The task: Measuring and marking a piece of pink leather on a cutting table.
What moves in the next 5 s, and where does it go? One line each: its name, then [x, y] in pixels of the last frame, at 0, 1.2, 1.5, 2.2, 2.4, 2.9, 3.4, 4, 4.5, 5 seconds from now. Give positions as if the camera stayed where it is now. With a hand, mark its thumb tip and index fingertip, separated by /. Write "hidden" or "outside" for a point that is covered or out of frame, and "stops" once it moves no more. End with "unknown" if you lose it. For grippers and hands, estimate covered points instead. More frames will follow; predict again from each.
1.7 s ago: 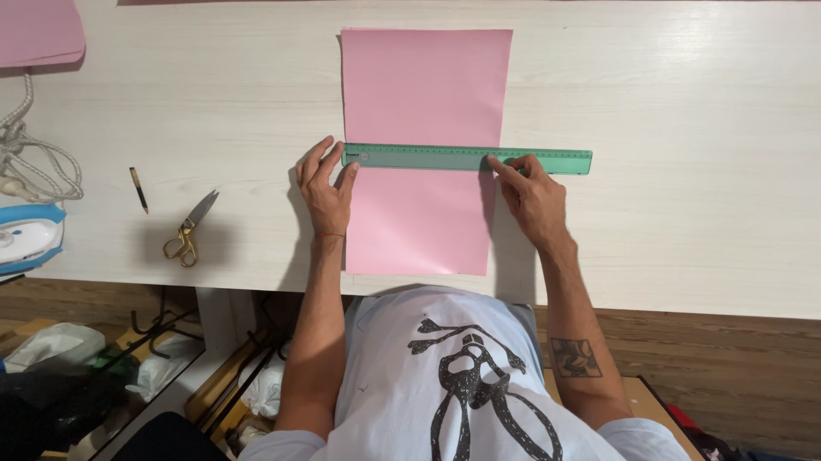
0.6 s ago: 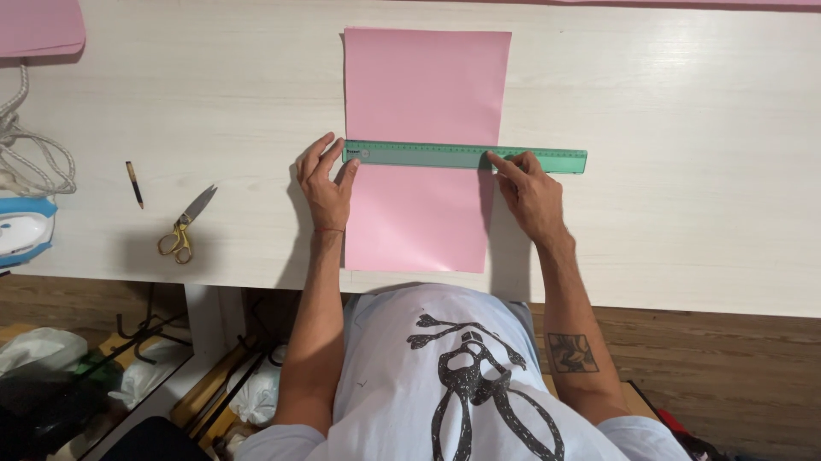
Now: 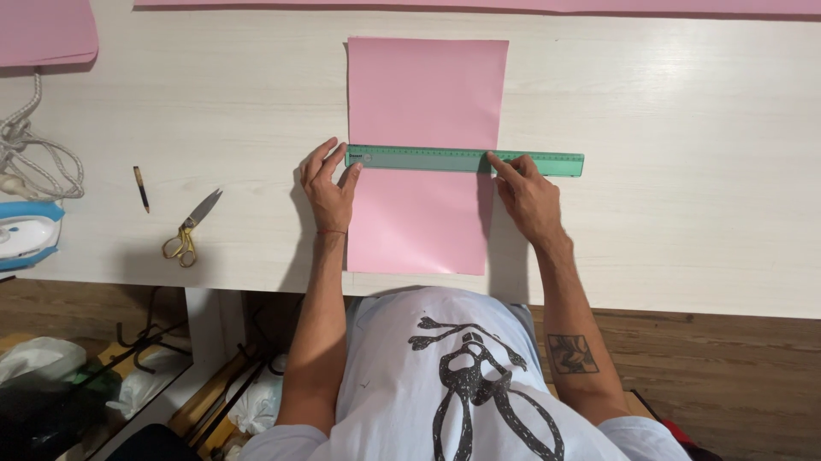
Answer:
green transparent ruler: [464, 160] [473, 145] [526, 125] [554, 117] [552, 121] [472, 117] [562, 141] [536, 197] [503, 247] [526, 189]
curled pink leather sheet: [422, 158] [423, 151] [423, 144] [429, 137] [351, 162] [284, 192] [284, 178] [304, 173] [312, 139] [312, 139]
flat pink leather sheet: hidden hidden hidden [343, 254] [343, 254] [343, 254] [471, 173] [472, 200] [469, 195] [466, 157]
left hand: [361, 166]/[346, 147] [358, 193]/[350, 191] [357, 184]/[352, 195] [376, 192]/[372, 190] [252, 181]/[247, 185] [219, 228]/[202, 214] [225, 214]/[211, 193] [254, 201]/[221, 173] [440, 231]/[431, 194] [406, 164]/[427, 106]
right hand: [500, 182]/[492, 155] [495, 155]/[496, 143] [535, 150]/[548, 122] [550, 165]/[566, 140] [550, 168]/[563, 143] [476, 137]/[483, 105] [553, 165]/[574, 163] [534, 231]/[549, 216] [499, 264]/[515, 258] [534, 209]/[538, 181]

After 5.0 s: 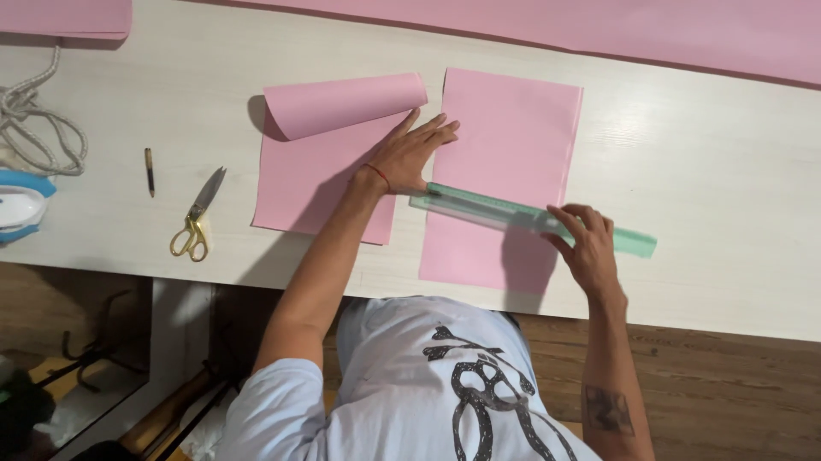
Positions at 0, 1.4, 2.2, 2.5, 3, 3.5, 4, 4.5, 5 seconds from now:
green transparent ruler: [539, 219] [533, 199] stops
left hand: [430, 188]/[454, 136] [442, 222]/[444, 195] [442, 222]/[444, 197] [443, 221]/[445, 196] [444, 220]/[445, 196] [443, 220]/[445, 195] [447, 226]/[445, 196] [452, 234]/[445, 201] [452, 234]/[445, 201]
right hand: [546, 238]/[550, 212] [543, 215]/[542, 193] [545, 216]/[542, 194] [545, 215]/[542, 193] [543, 219]/[546, 193] [551, 227]/[573, 197] [535, 229]/[568, 201] [540, 225]/[570, 196] [540, 223]/[570, 197]

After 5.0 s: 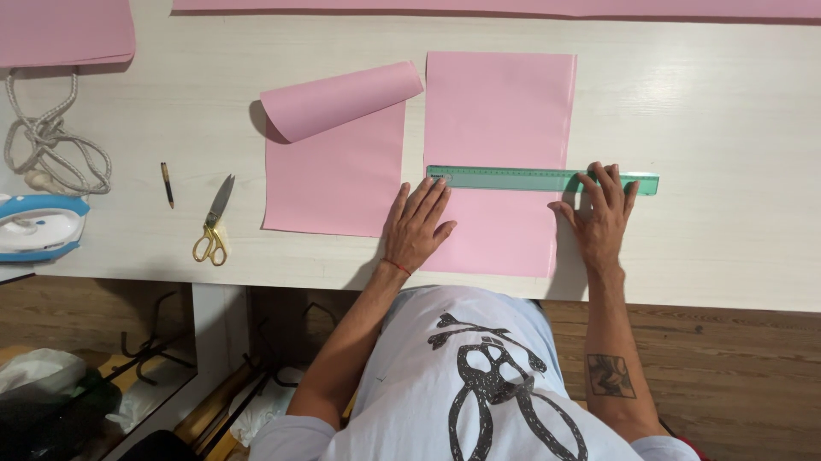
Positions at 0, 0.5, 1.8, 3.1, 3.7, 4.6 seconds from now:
right hand: [549, 207]/[580, 178] [550, 208]/[580, 177] [550, 208]/[578, 177] [553, 208]/[575, 176] [544, 213]/[563, 180] [537, 216]/[560, 181]

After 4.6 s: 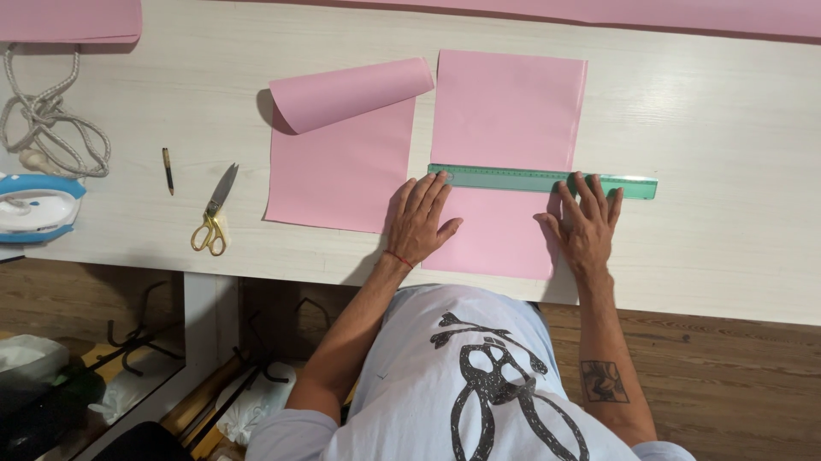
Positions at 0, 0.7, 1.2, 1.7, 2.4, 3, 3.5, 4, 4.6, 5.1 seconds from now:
green transparent ruler: [541, 182] [549, 181] [549, 181] [549, 181] [550, 181] [549, 181] [549, 181] [548, 182] [556, 184] [560, 179]
right hand: [536, 219]/[560, 185] [538, 216]/[568, 185] [539, 215]/[568, 185] [538, 215]/[568, 185] [539, 216]/[568, 185] [540, 217]/[566, 186] [540, 216]/[566, 185] [542, 216]/[566, 185] [562, 212]/[590, 182] [576, 207]/[602, 180]

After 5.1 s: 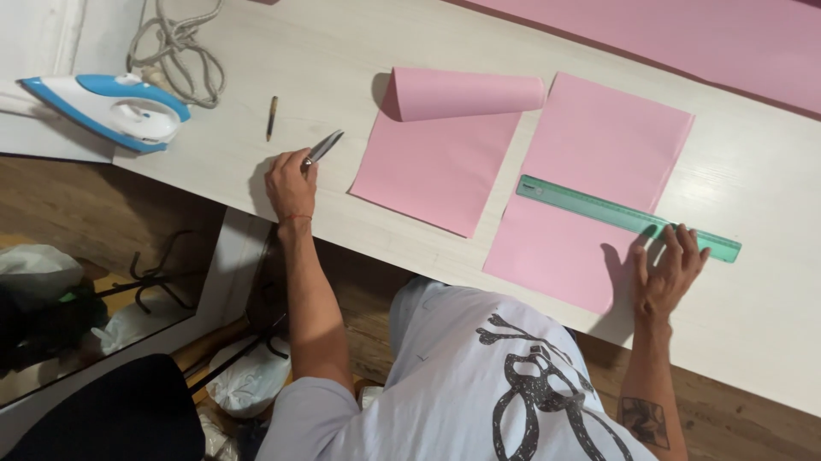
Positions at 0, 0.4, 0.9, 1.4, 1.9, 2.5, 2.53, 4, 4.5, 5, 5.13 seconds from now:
left hand: [314, 166]/[304, 149] [322, 171]/[311, 156] [487, 206]/[483, 187] [519, 213]/[518, 180] [512, 198]/[502, 181] [508, 186]/[489, 186] [507, 186]/[490, 185] [512, 200]/[513, 179] stops
right hand: [638, 246]/[667, 228] [644, 248]/[674, 234] [634, 249]/[666, 235] [629, 247]/[662, 232] [619, 243]/[653, 230] [559, 230]/[572, 210] [553, 229]/[564, 208] [558, 215]/[575, 192] stops

